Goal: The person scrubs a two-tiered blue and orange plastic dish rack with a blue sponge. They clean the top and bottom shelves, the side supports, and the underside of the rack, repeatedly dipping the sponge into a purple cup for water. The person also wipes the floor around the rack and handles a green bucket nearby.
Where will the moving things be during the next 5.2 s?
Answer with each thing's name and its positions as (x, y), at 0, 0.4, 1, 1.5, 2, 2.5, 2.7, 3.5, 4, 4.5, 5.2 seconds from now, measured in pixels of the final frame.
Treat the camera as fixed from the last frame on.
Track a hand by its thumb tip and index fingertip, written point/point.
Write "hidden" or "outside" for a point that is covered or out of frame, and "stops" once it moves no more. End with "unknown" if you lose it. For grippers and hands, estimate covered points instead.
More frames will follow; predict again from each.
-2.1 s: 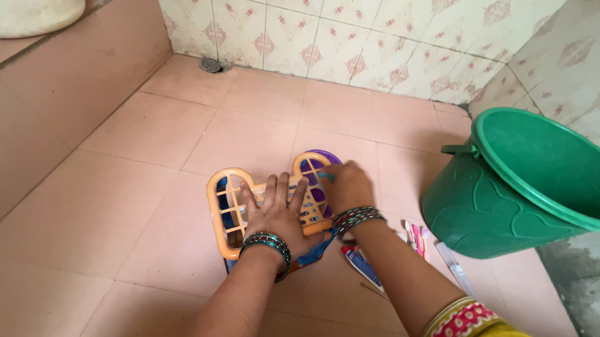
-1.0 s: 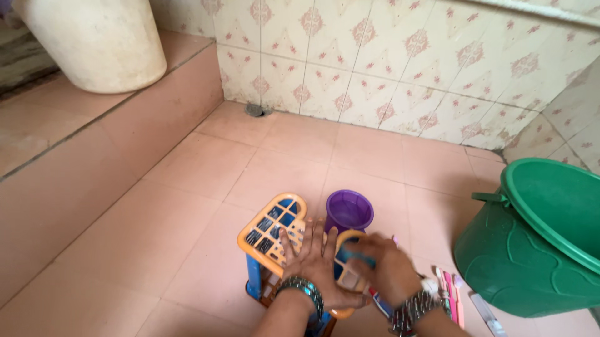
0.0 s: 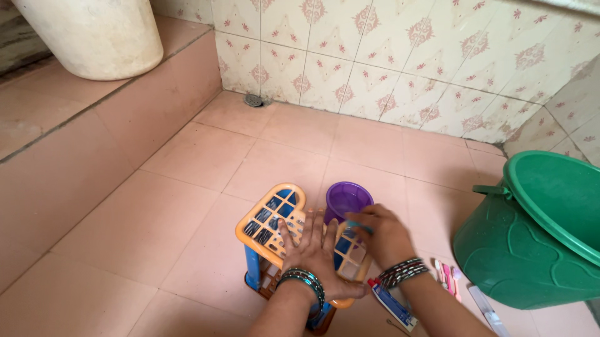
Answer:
blue and orange plastic rack: (302, 255) (302, 255) (303, 254) (301, 254) (303, 251) (301, 244) (318, 240) (296, 251) (290, 248) (289, 248) (285, 248)
teal-blue sponge: (358, 227) (370, 231) (380, 237) (366, 246) (388, 233) (401, 258) (393, 256) (404, 256) (346, 263) (346, 273) (347, 265)
left hand: (364, 297)/(331, 220) (363, 302)/(329, 223) (367, 297)/(331, 220) (365, 296)/(331, 222) (369, 294)/(331, 224) (292, 203)/(257, 202) (264, 208)/(260, 226) (353, 309)/(355, 266) (353, 304)/(345, 267) stops
right hand: (354, 228)/(349, 216) (362, 236)/(357, 222) (369, 244)/(368, 231) (358, 255)/(355, 240) (380, 234)/(383, 225) (401, 239)/(388, 233) (386, 238)/(381, 240) (405, 248)/(403, 235) (356, 273)/(348, 256) (357, 279)/(350, 262) (356, 271)/(352, 254)

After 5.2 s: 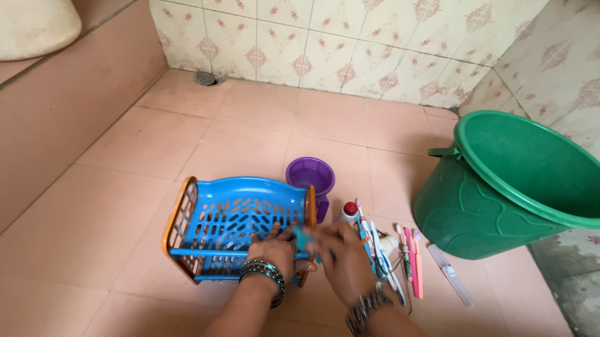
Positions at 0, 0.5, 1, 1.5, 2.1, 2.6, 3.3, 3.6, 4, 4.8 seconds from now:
blue and orange plastic rack: (242, 228) (242, 231) (241, 228) (244, 229) (248, 226) (254, 223) (301, 242) (295, 242) (283, 237) (274, 232)
teal-blue sponge: (303, 239) (301, 246) (306, 231) (309, 209) (319, 194) (357, 192) (285, 188) (291, 191) (267, 232) (333, 213)
left hand: (313, 271)/(306, 236) (313, 274)/(301, 244) (313, 268)/(303, 241) (317, 269)/(309, 232) (328, 243)/(305, 215) (313, 204)/(297, 189) (279, 216)/(280, 192) (275, 216)/(283, 198) (247, 192)/(255, 187) (212, 206)/(228, 201)
right hand: (313, 244)/(307, 228) (316, 249)/(305, 234) (311, 232)/(307, 220) (310, 210)/(310, 201) (318, 187)/(318, 183) (360, 180)/(355, 172) (291, 180)/(294, 167) (286, 185)/(293, 172) (267, 240)/(265, 217) (341, 194)/(323, 201)

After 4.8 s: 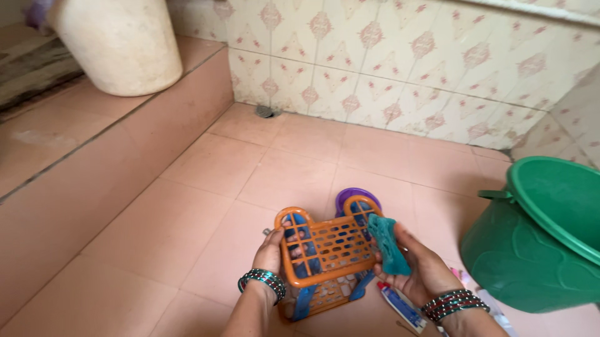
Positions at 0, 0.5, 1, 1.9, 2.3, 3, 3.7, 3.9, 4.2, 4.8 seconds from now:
blue and orange plastic rack: (328, 257) (335, 251) (340, 261) (342, 258) stops
teal-blue sponge: (387, 245) (316, 269) (306, 258) (304, 249) (317, 259) (306, 256) (337, 247) (307, 248) (312, 255) (307, 245)
left hand: (277, 227)/(289, 224) (282, 227)/(294, 227) (284, 232)/(295, 229) (286, 230)/(292, 225) (290, 228)/(295, 224) (291, 230)/(293, 225) (288, 232)/(290, 226) (285, 234)/(291, 230) (283, 230)/(291, 226) (286, 230)/(297, 225)
right hand: (397, 228)/(378, 233) (313, 275)/(308, 257) (308, 264)/(306, 250) (308, 255)/(305, 243) (317, 264)/(314, 247) (305, 262)/(316, 252) (328, 253)/(333, 236) (299, 253)/(302, 240) (304, 256)/(306, 241) (301, 245)/(310, 234)

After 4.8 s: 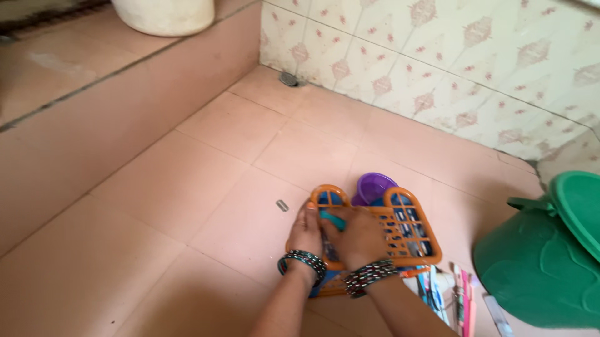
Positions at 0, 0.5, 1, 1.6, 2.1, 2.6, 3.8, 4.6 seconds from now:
blue and orange plastic rack: (367, 239) (365, 235) (378, 265) (378, 259) (380, 260) (382, 258) (370, 253) (362, 254)
teal-blue sponge: (332, 220) (338, 217) (349, 231) (349, 202) (346, 205) (345, 212) (384, 243) (372, 238)
left hand: (311, 201)/(319, 199) (311, 204)/(312, 198) (323, 210)/(328, 215) (323, 210)/(324, 219) (322, 209)/(324, 217) (325, 209)/(327, 217) (325, 212)/(322, 186) (320, 207)/(311, 193)
right hand: (326, 220)/(336, 210) (336, 222)/(344, 209) (348, 229)/(349, 214) (346, 205)/(350, 197) (345, 206)/(348, 197) (342, 214)/(340, 199) (390, 229)/(388, 221) (380, 243)/(376, 225)

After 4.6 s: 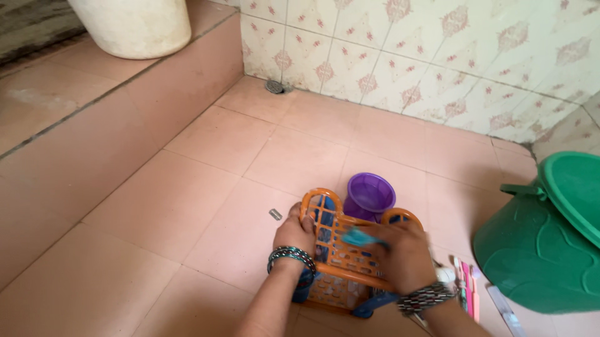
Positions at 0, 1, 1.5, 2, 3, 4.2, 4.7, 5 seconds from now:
blue and orange plastic rack: (354, 255) (357, 253) (352, 252) (360, 250) (302, 231) (330, 237) stops
teal-blue sponge: (361, 239) (382, 225) (346, 274) (345, 264) (299, 248) (310, 244) (313, 244) (342, 247)
left hand: (309, 212)/(299, 198) (308, 212)/(302, 213) (307, 213)/(306, 216) (314, 210)/(312, 213) (263, 202)/(258, 207) (287, 203)/(285, 207) stops
right hand: (369, 243)/(364, 225) (386, 229)/(377, 213) (356, 270)/(338, 266) (354, 261)/(338, 256) (351, 231)/(329, 231) (329, 241)/(311, 235) (328, 247)/(312, 235) (345, 247)/(332, 235)

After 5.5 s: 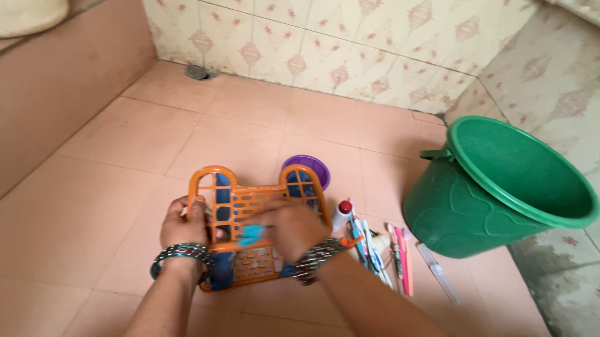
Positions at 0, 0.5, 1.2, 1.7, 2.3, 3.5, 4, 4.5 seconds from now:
blue and orange plastic rack: (255, 225) (259, 226) (258, 222) (251, 214) (253, 214) (259, 217) stops
teal-blue sponge: (251, 234) (286, 226) (255, 217) (302, 197) (266, 227) (303, 210) (293, 210) (290, 213)
left hand: (203, 199)/(203, 201) (202, 200)/(188, 199) (202, 199)/(204, 181) (202, 211)/(197, 188) (264, 249)/(233, 182) (283, 255)/(234, 185) stops
right hand: (265, 233)/(245, 222) (295, 227)/(278, 213) (262, 223)/(254, 203) (301, 205)/(300, 185) (263, 234)/(261, 216) (295, 216)/(301, 204) (285, 220)/(290, 207) (280, 222)/(288, 209)

